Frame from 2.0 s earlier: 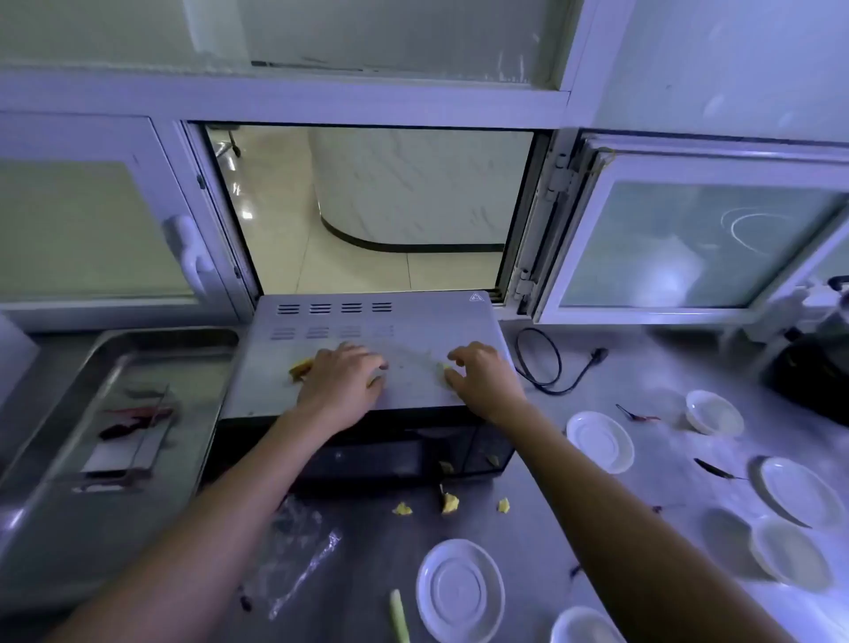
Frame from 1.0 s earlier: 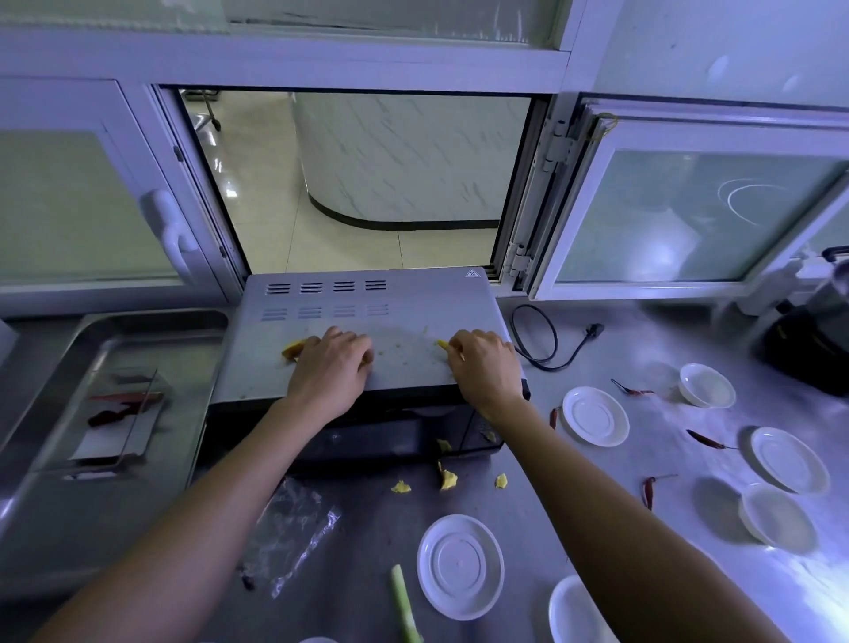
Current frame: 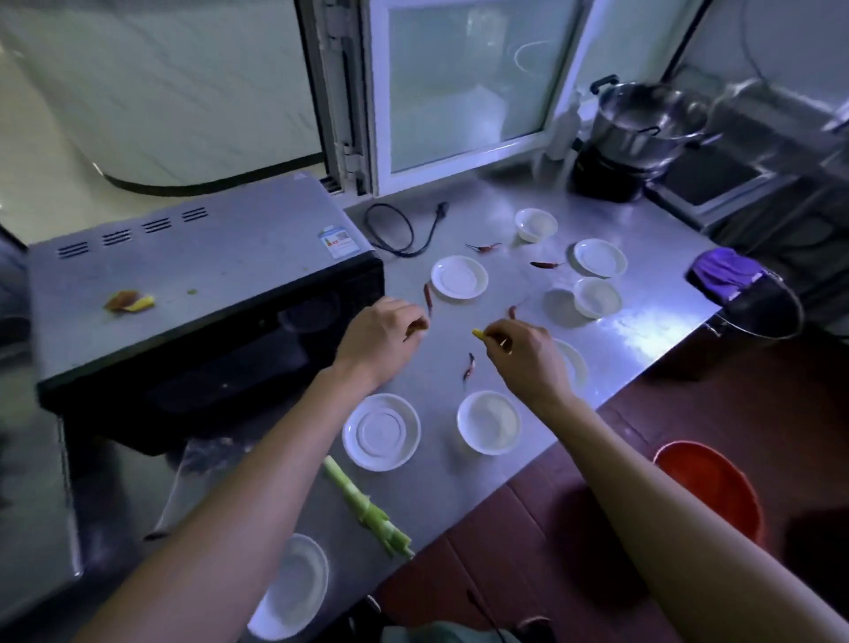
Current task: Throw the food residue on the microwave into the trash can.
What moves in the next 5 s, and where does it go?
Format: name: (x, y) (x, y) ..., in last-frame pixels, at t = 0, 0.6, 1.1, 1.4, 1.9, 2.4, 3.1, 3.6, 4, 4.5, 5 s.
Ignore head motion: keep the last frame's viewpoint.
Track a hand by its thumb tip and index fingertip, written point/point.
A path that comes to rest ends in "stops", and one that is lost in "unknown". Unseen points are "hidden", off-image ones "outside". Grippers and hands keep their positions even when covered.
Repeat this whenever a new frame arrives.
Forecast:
tiny pale yellow food scrap: (423, 331) hidden hidden hidden (781, 439) (737, 462) (684, 485) hidden hidden hidden hidden
narrow yellow food scrap: (479, 334) (811, 473) outside outside (817, 490) (764, 503) (699, 504) hidden hidden hidden hidden
left hand: (420, 332)/(419, 330) (717, 436)/(722, 434) outside (844, 461)/outside (778, 440)/(785, 441) (736, 461)/(739, 461) (683, 483)/(686, 485) (685, 485)/(686, 487) (707, 480)/(701, 480) (769, 447)/(758, 445) (803, 396)/(793, 396)
right hand: (487, 337)/(490, 347) (814, 480)/(816, 486) outside outside (825, 495)/(820, 496) (772, 509)/(767, 505) (703, 509)/(700, 507) (701, 514)/(699, 509) (725, 509)/(718, 504) (823, 484)/(813, 483) outside/(848, 430)

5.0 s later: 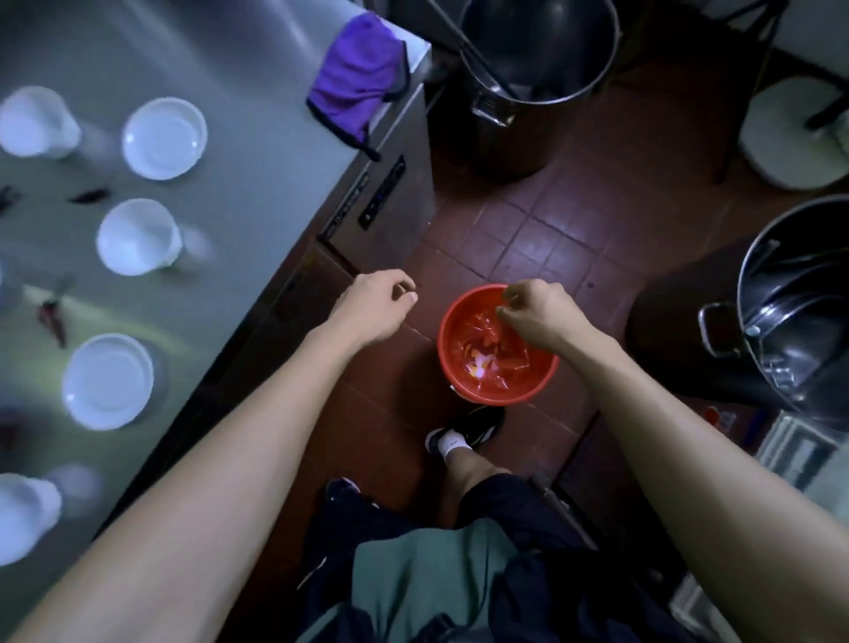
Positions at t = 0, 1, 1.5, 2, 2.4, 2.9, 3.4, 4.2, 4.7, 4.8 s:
large yellow food chunk: hidden outside outside outside outside outside outside outside outside (33, 480)
small yellow food scrap: hidden outside outside outside outside outside outside outside (55, 469) (131, 475)
left hand: (415, 294)/(416, 291) outside outside outside outside outside outside outside outside (18, 502)/(21, 484)
right hand: (500, 309)/(501, 303) (55, 557)/(65, 537) outside outside outside outside outside outside (57, 478)/(54, 475) (132, 485)/(130, 480)

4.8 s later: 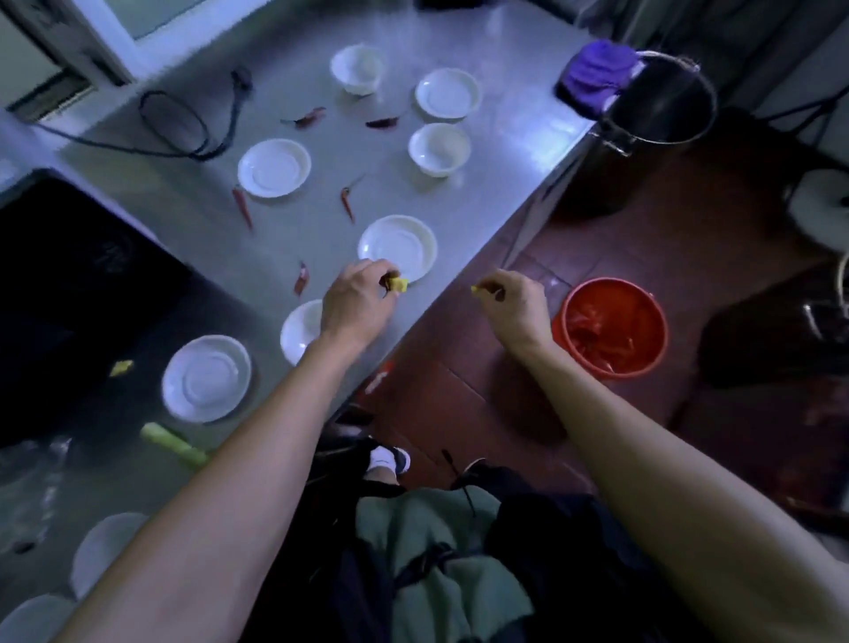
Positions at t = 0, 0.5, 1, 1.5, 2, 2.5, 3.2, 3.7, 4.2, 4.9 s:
large yellow food chunk: (397, 284) (589, 320) (626, 305) (607, 256) (619, 275) (610, 300) (585, 325) hidden hidden hidden
small yellow food scrap: (475, 289) (656, 370) (685, 365) (650, 306) (644, 303) (634, 323) (601, 341) hidden hidden hidden
left hand: (394, 293)/(396, 280) (589, 326)/(594, 311) (627, 307)/(629, 299) (609, 252)/(612, 248) (621, 274)/(625, 269) (613, 299)/(615, 296) (587, 323)/(591, 321) (592, 326)/(593, 325) (640, 310)/(633, 308) (746, 218)/(728, 209)
right hand: (480, 294)/(476, 291) (660, 374)/(658, 366) (689, 365)/(688, 362) (651, 308)/(650, 306) (648, 304)/(645, 302) (639, 325)/(634, 322) (606, 344)/(603, 342) (609, 347)/(604, 344) (665, 333)/(660, 332) (803, 241)/(796, 233)

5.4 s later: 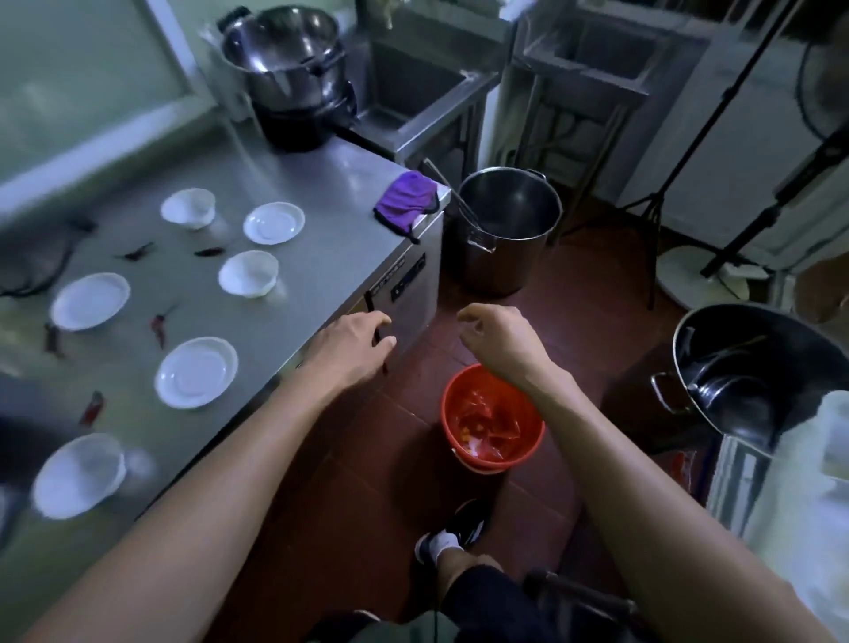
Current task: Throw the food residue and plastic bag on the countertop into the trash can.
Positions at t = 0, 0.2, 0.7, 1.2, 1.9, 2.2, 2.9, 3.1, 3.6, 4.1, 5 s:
left hand: (393, 337)/(388, 320) (298, 368)/(295, 348) outside outside outside outside outside outside outside outside outside
right hand: (463, 327)/(457, 320) (376, 356)/(372, 349) (97, 452)/(95, 433) outside outside outside outside outside outside outside outside

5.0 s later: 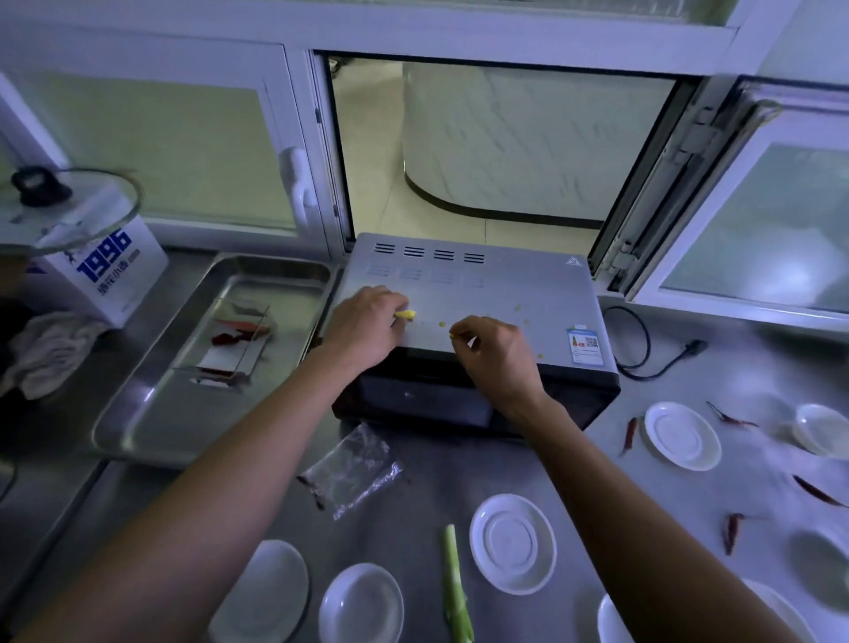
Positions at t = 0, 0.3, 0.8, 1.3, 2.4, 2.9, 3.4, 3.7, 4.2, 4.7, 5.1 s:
flat yellow food scrap: (452, 335) (452, 331) (458, 342) (522, 391) hidden outside outside outside outside outside outside
curved yellow peel piece: (405, 314) (411, 314) hidden hidden hidden outside outside outside outside outside outside
left hand: (401, 317)/(405, 305) (403, 317)/(407, 312) (407, 315)/(421, 312) (475, 354)/(478, 351) outside outside outside outside outside outside outside
right hand: (459, 338)/(454, 336) (456, 334)/(452, 331) (463, 345)/(459, 341) (528, 392)/(527, 387) outside outside outside outside outside outside outside

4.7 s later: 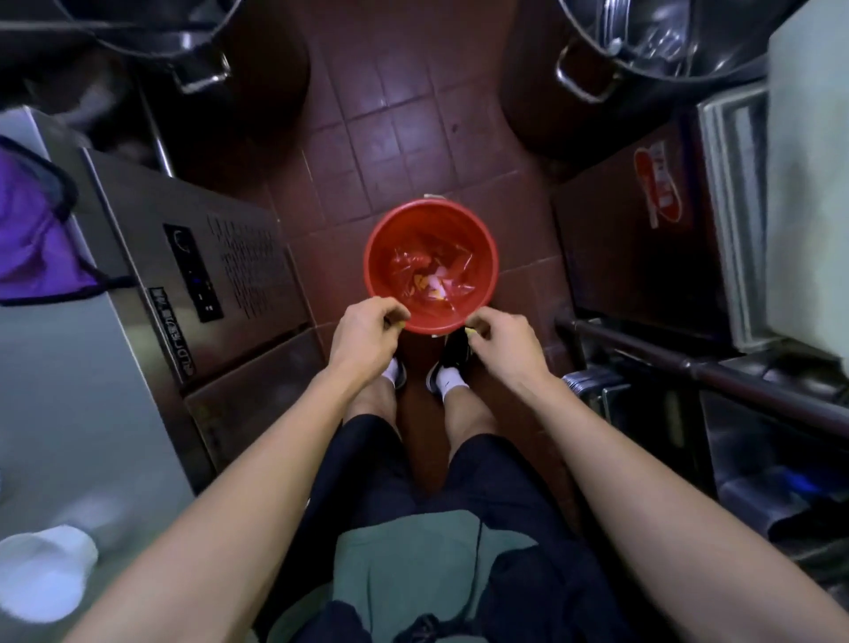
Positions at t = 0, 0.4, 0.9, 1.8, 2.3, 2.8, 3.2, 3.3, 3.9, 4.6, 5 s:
flat yellow food scrap: (470, 331) (446, 311) (444, 291) hidden hidden hidden hidden hidden hidden hidden hidden
curved yellow peel piece: (401, 324) (407, 294) (414, 285) hidden hidden hidden hidden hidden hidden hidden hidden
left hand: (397, 327)/(410, 319) (407, 295)/(413, 290) (411, 287)/(417, 282) (411, 291)/(409, 281) (374, 321)/(365, 306) (278, 448)/(272, 425) outside outside outside outside outside
right hand: (469, 334)/(466, 325) (453, 316)/(448, 313) (448, 292)/(445, 292) (453, 299)/(447, 289) (431, 311)/(423, 300) (323, 396)/(315, 390) outside/(279, 637) outside outside outside outside

